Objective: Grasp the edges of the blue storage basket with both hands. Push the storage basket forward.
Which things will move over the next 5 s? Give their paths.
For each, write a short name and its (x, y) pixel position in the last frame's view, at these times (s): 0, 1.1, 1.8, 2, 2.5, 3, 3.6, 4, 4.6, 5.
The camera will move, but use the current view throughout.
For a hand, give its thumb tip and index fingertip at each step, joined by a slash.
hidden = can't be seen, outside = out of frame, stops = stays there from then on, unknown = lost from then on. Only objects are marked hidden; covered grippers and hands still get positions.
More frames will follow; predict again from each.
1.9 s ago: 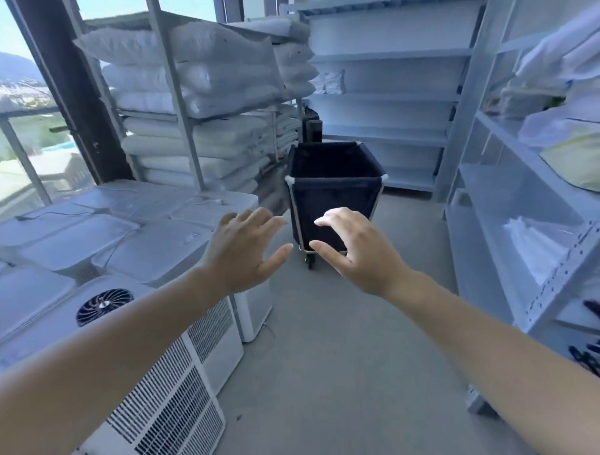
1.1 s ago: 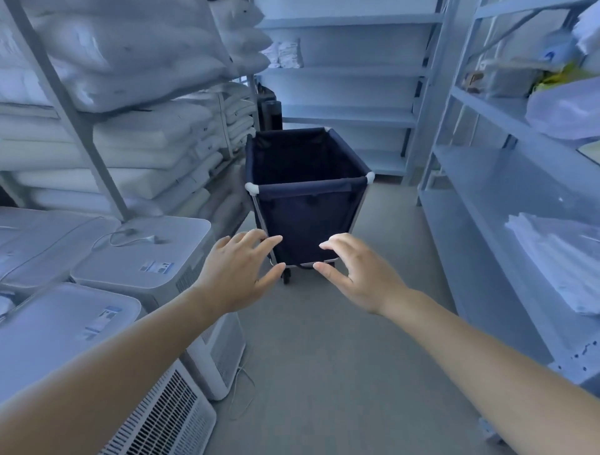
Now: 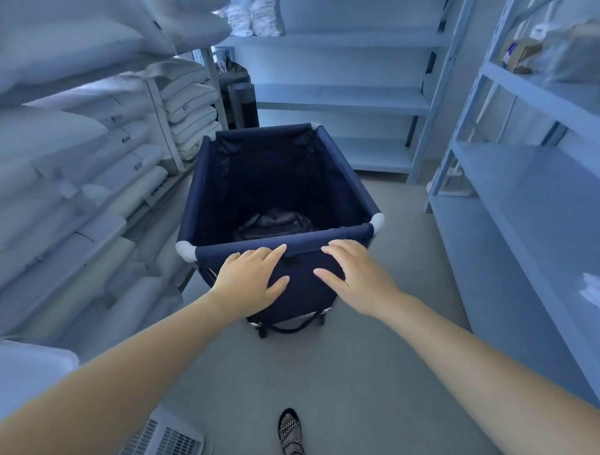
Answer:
navy blue fabric storage basket on wheels: (279, 214) (275, 212) (276, 209) (276, 213) (272, 224) (276, 237) (285, 262) (290, 274) (307, 314) (327, 348)
left hand: (288, 273)/(283, 239) (259, 246)/(263, 233) (264, 250)/(261, 239) (267, 254)/(262, 244) (279, 273)/(271, 264) (290, 313)/(286, 295) (311, 378)/(305, 340) (337, 419)/(314, 377) outside outside
right hand: (317, 267)/(323, 245) (294, 235)/(301, 224) (312, 241)/(307, 234) (316, 245)/(311, 242) (330, 260)/(323, 252) (341, 293)/(342, 280) (367, 339)/(368, 320) (410, 373)/(396, 341) outside/(463, 436) outside

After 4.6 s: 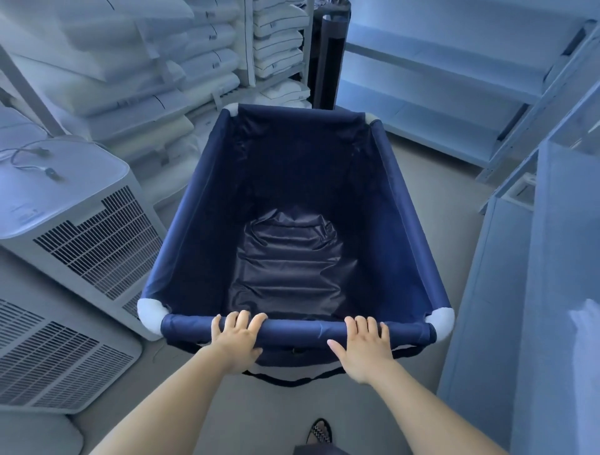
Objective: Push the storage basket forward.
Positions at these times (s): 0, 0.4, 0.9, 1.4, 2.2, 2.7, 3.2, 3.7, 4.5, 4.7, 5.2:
navy blue fabric storage basket on wheels: (296, 225) (288, 274) (296, 386) outside outside hidden hidden hidden hidden hidden hidden
left hand: (260, 344)/(263, 312) (241, 410)/(250, 377) outside outside unknown
right hand: (331, 336)/(347, 316) (329, 419)/(345, 387) outside outside unknown

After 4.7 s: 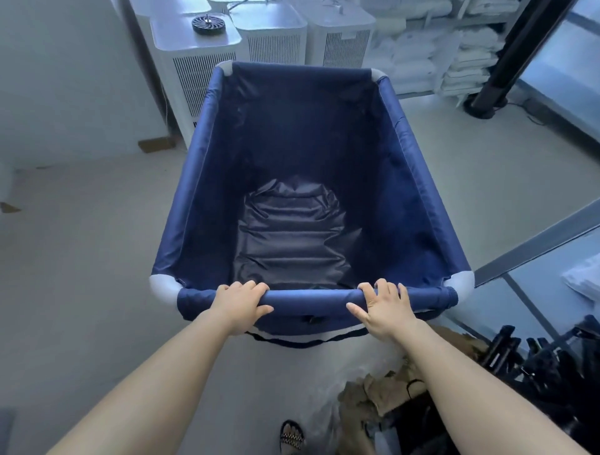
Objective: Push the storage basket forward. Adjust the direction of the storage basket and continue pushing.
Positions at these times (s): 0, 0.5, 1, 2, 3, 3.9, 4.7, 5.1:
navy blue fabric storage basket on wheels: (305, 190) (286, 179) (276, 183) (258, 165) (297, 164) (303, 181) (277, 180) (266, 174)
left hand: (270, 303)/(264, 291) (291, 296)/(282, 293) (309, 296)/(298, 285) (327, 257)/(328, 242) (318, 261)/(304, 267) (321, 296)/(296, 303) (329, 275)/(304, 287) (328, 265)/(312, 263)
right hand: (350, 302)/(359, 288) (360, 273)/(364, 261) (347, 268)/(356, 257) (357, 244)/(359, 226) (345, 257)/(341, 248) (365, 277)/(375, 263) (359, 244)/(360, 229) (353, 230)/(350, 218)

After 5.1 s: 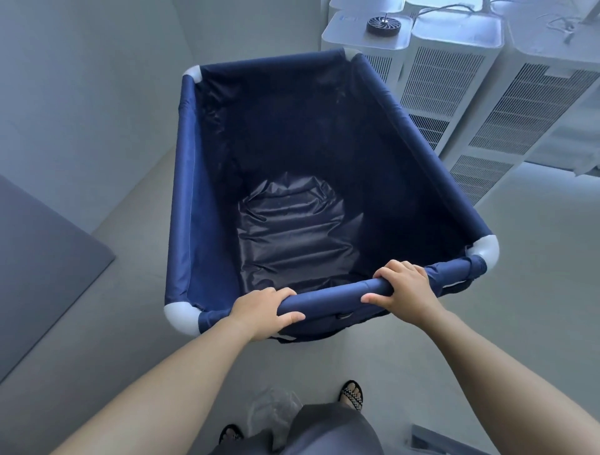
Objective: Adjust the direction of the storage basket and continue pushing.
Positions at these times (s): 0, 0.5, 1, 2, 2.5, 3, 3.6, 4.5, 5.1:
navy blue fabric storage basket on wheels: (302, 186) (301, 175) (286, 159) (246, 101) (239, 80) (224, 64) (215, 54) (227, 35) (219, 32)
left hand: (301, 312)/(295, 298) (311, 302)/(309, 290) (310, 274)/(308, 262) (267, 191)/(266, 187) (255, 156)/(254, 150) (241, 135)/(241, 130) (206, 124)/(208, 119) (194, 99)/(196, 96) (186, 93)/(191, 91)
right hand: (360, 296)/(374, 281) (365, 281)/(372, 267) (356, 248)/(362, 237) (308, 168)/(311, 165) (298, 137)/(303, 135) (279, 121)/(287, 120) (259, 112)/(270, 112) (241, 97)/(257, 100) (234, 93)/(250, 99)

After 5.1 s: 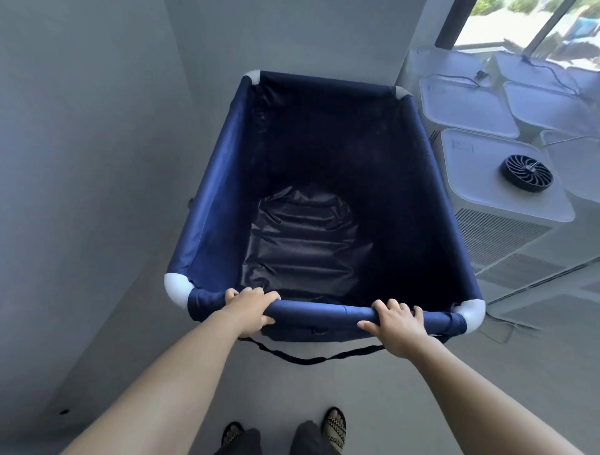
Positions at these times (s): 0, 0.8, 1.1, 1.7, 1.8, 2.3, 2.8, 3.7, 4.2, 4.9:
navy blue fabric storage basket on wheels: (323, 202) (323, 230) (320, 260) (284, 246) (276, 235) (252, 192) (250, 160) (245, 169) (215, 198) (208, 264)
left hand: (274, 312)/(277, 301) (276, 356)/(277, 339) (294, 407)/(292, 385) (308, 385)/(302, 364) (305, 371)/(300, 351) (275, 308)/(271, 293) (251, 268)/(248, 256) (244, 281)/(243, 273) (153, 309)/(160, 297) (106, 386)/(105, 365)
right hand: (360, 318)/(374, 311) (366, 354)/(377, 343) (386, 382)/(393, 366) (386, 339)/(392, 317) (380, 325)/(386, 305) (345, 274)/(355, 257) (322, 246)/(333, 227) (321, 256)/(333, 243) (243, 312)/(270, 302) (198, 414)/(220, 403)

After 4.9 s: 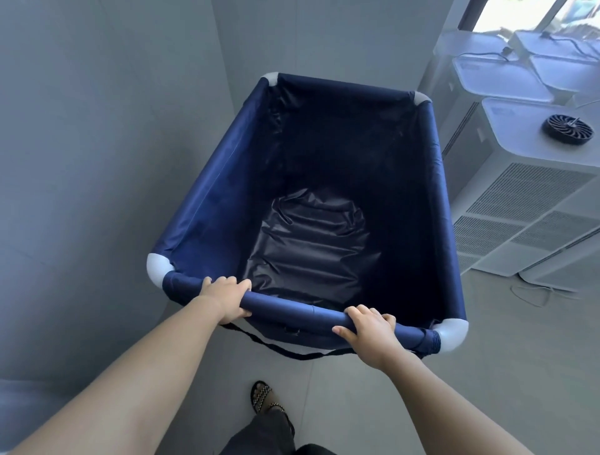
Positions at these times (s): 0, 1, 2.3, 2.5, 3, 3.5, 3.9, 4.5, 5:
navy blue fabric storage basket on wheels: (323, 206) (297, 227) (285, 147) (286, 137) (287, 125) (279, 125) (267, 122) (273, 120) (267, 119)
left hand: (252, 308)/(245, 294) (254, 363)/(248, 345) (262, 239)/(266, 227) (261, 227)/(265, 217) (259, 211)/(262, 203) (248, 209)/(253, 201) (210, 197)/(219, 191) (216, 190)/(219, 184) (221, 198)/(223, 192)
right hand: (334, 322)/(344, 318) (349, 354)/(357, 340) (329, 235)/(338, 230) (326, 223)/(336, 219) (322, 210)/(335, 208) (311, 210)/(329, 209) (269, 211)/(291, 212) (265, 206)/(281, 210) (275, 205)/(291, 208)

